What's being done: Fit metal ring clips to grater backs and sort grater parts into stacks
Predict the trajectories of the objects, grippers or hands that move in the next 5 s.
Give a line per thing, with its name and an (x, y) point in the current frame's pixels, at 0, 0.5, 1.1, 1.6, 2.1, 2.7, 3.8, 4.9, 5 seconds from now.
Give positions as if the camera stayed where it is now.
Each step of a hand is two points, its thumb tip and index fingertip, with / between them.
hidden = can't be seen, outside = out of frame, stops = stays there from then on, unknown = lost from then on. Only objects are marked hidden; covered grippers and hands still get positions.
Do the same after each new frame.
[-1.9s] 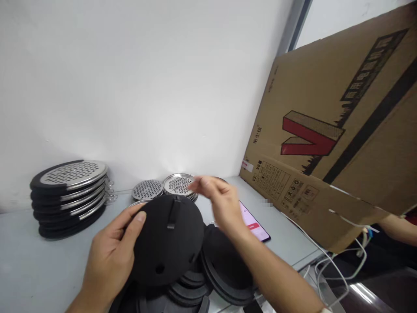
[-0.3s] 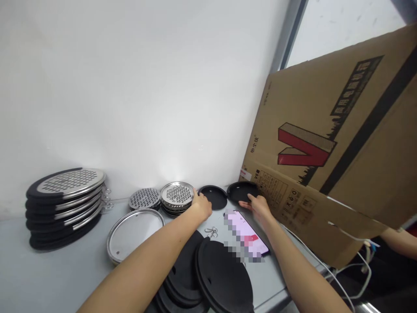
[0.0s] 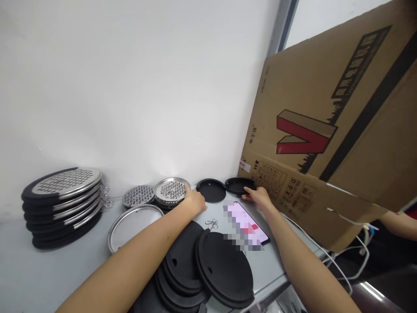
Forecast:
black round grater back: (225, 268) (225, 268) (206, 207) (137, 232) (147, 243) (146, 242) (159, 236) (151, 244) (151, 243)
metal ring clip: hidden hidden hidden (171, 213) (175, 213) (176, 208) (180, 199) (180, 215) (180, 214)
left hand: (207, 206)/(202, 200) (209, 218)/(208, 210) (200, 217)/(207, 199) (114, 209)/(120, 196) (131, 231)/(138, 206) (129, 232)/(133, 203) (144, 236)/(137, 207) (131, 228)/(133, 206) (130, 228)/(132, 207)
right hand: (244, 186)/(244, 186) (233, 191)/(234, 187) (220, 185)/(211, 190) (176, 218)/(165, 205) (183, 219)/(173, 211) (179, 210)/(173, 204) (186, 203)/(181, 194) (198, 192)/(187, 209) (193, 199)/(181, 208)

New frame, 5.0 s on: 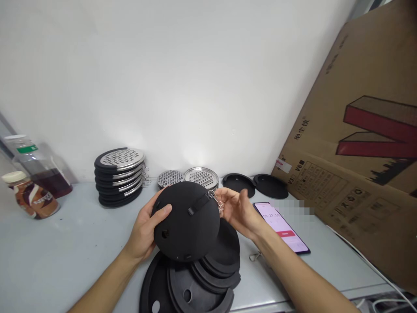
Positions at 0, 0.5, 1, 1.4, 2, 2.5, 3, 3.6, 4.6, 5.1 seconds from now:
black round grater back: (186, 221) (188, 241) (177, 235) (171, 252) (176, 248) (176, 251) (175, 254) (177, 248) (189, 250) (211, 191)
metal ring clip: (216, 201) (207, 205) (208, 198) (189, 205) (194, 206) (197, 208) (197, 208) (194, 208) (190, 204) (267, 230)
left hand: (172, 204)/(171, 186) (184, 221)/(188, 206) (180, 199)/(183, 201) (192, 217)/(191, 206) (191, 227)/(194, 204) (192, 231)/(195, 206) (191, 231)/(196, 208) (193, 230)/(196, 206) (194, 226)/(193, 216) (207, 179)/(209, 176)
right hand: (231, 189)/(216, 195) (214, 203)/(207, 199) (212, 205)/(201, 192) (200, 207)/(188, 200) (204, 214)/(195, 203) (210, 214)/(194, 201) (208, 213)/(195, 208) (204, 213)/(196, 206) (196, 204)/(189, 206) (268, 227)/(266, 231)

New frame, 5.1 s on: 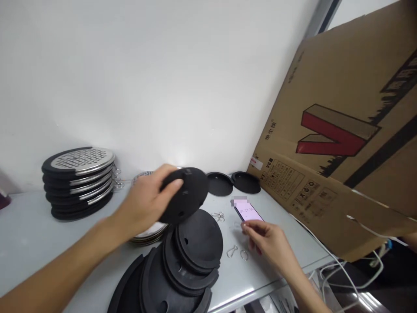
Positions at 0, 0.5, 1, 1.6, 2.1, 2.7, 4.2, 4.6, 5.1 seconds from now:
black round grater back: (183, 195) (214, 196) (233, 197) (218, 181) stops
black round grater back: (199, 238) (199, 238) (199, 238) (201, 238) (191, 202) (153, 259) (162, 282) (158, 285) (162, 261)
metal ring clip: hidden hidden hidden hidden hidden (204, 232) (177, 225) (176, 226) (175, 215)
right hand: (244, 222)/(242, 225) (255, 215)/(252, 211) (243, 190)/(241, 188) (221, 193)/(223, 184) (212, 180)/(197, 176) (190, 228)/(180, 206) (190, 225)/(176, 216) (191, 230)/(177, 219) (185, 217)/(181, 210)

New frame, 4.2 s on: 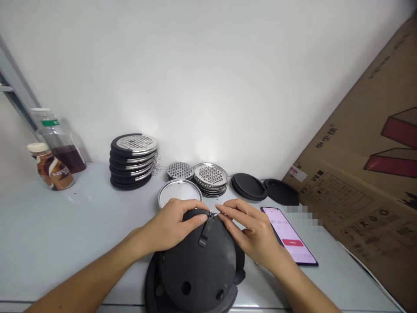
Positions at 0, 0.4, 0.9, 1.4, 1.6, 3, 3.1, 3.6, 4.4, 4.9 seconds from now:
black round grater back: (197, 261) (196, 261) (200, 243) (211, 249) (215, 197) (288, 189) stops
black round grater back: (250, 262) (250, 262) (250, 262) (250, 262) (250, 262) (219, 247) (218, 247) (217, 244) (227, 222) (199, 200)
metal ring clip: (214, 215) (214, 215) (212, 205) (232, 188) (279, 226) hidden hidden hidden hidden hidden
left hand: (207, 215)/(213, 212) (207, 218)/(213, 217) (204, 207)/(209, 206) (210, 207)/(210, 207) (217, 177)/(211, 176) (198, 284)/(209, 264) (200, 279)/(208, 266) (203, 273)/(209, 262) (210, 243)/(209, 231) (184, 182)/(192, 181)
right hand: (226, 218)/(214, 206) (227, 223)/(217, 209) (223, 210)/(217, 202) (244, 194)/(237, 191) (283, 220)/(280, 221) (304, 194)/(311, 197) (302, 196)/(309, 196) (294, 203)/(290, 197) (290, 182)/(286, 180) (227, 205)/(223, 187)

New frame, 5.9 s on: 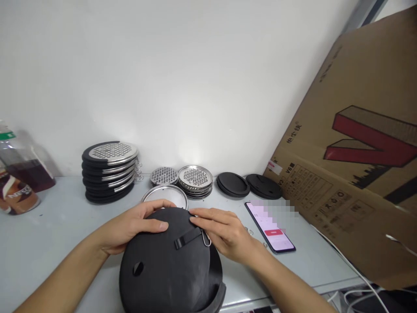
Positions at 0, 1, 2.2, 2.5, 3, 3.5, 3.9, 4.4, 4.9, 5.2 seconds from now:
black round grater back: (166, 263) (166, 250) (168, 265) (169, 266) (171, 267) (172, 249) (172, 256) (170, 276) (171, 262) (163, 257)
metal ring clip: (206, 237) (205, 216) (197, 225) (195, 229) (202, 225) (197, 210) (206, 215) (210, 241) (207, 227) (209, 222)
left hand: (169, 223)/(178, 210) (170, 215)/(177, 202) (173, 224)/(181, 211) (175, 232)/(184, 217) (173, 229)/(183, 216) (170, 212)/(176, 202) (169, 214)/(180, 202) (168, 233)/(186, 220) (170, 217)/(182, 209) (162, 214)/(174, 205)
right hand: (207, 228)/(191, 218) (207, 212)/(198, 210) (199, 214)/(192, 207) (198, 232)/(191, 231) (195, 226)/(190, 223) (205, 213)/(196, 209) (208, 225)/(210, 216) (216, 241)/(207, 223) (207, 246)/(202, 218) (213, 234)/(208, 210)

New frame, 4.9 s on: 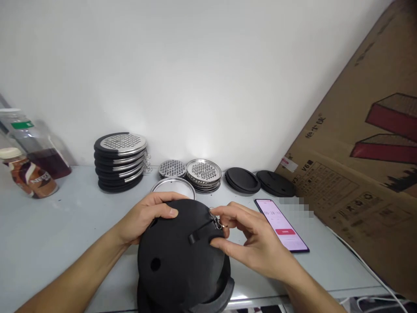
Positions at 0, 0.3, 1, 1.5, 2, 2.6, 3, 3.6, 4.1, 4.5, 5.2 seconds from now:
black round grater back: (181, 255) (173, 250) (189, 245) (191, 242) (192, 251) (197, 251) (197, 252) (189, 216) (196, 209) (260, 167) (244, 176)
metal ring clip: (218, 223) (220, 217) (216, 206) (207, 201) (205, 205) (204, 205) (204, 203) (259, 226) hidden hidden hidden
left hand: (180, 210)/(191, 202) (172, 206)/(184, 198) (183, 210)/(194, 210) (188, 206)/(198, 201) (193, 221)/(201, 204) (198, 217)/(196, 217) (197, 221)/(199, 211) (178, 195)/(178, 184) (183, 199)/(187, 195) (194, 212)/(198, 209) (203, 266)/(209, 257)
right hand: (217, 242)/(212, 213) (224, 230)/(219, 205) (227, 215)/(220, 201) (215, 209)/(207, 197) (215, 215)/(208, 200) (211, 206)/(201, 199) (211, 204)/(198, 214) (259, 217)/(260, 225) (219, 217)/(205, 195) (269, 172)/(264, 164) (244, 180)/(247, 175)

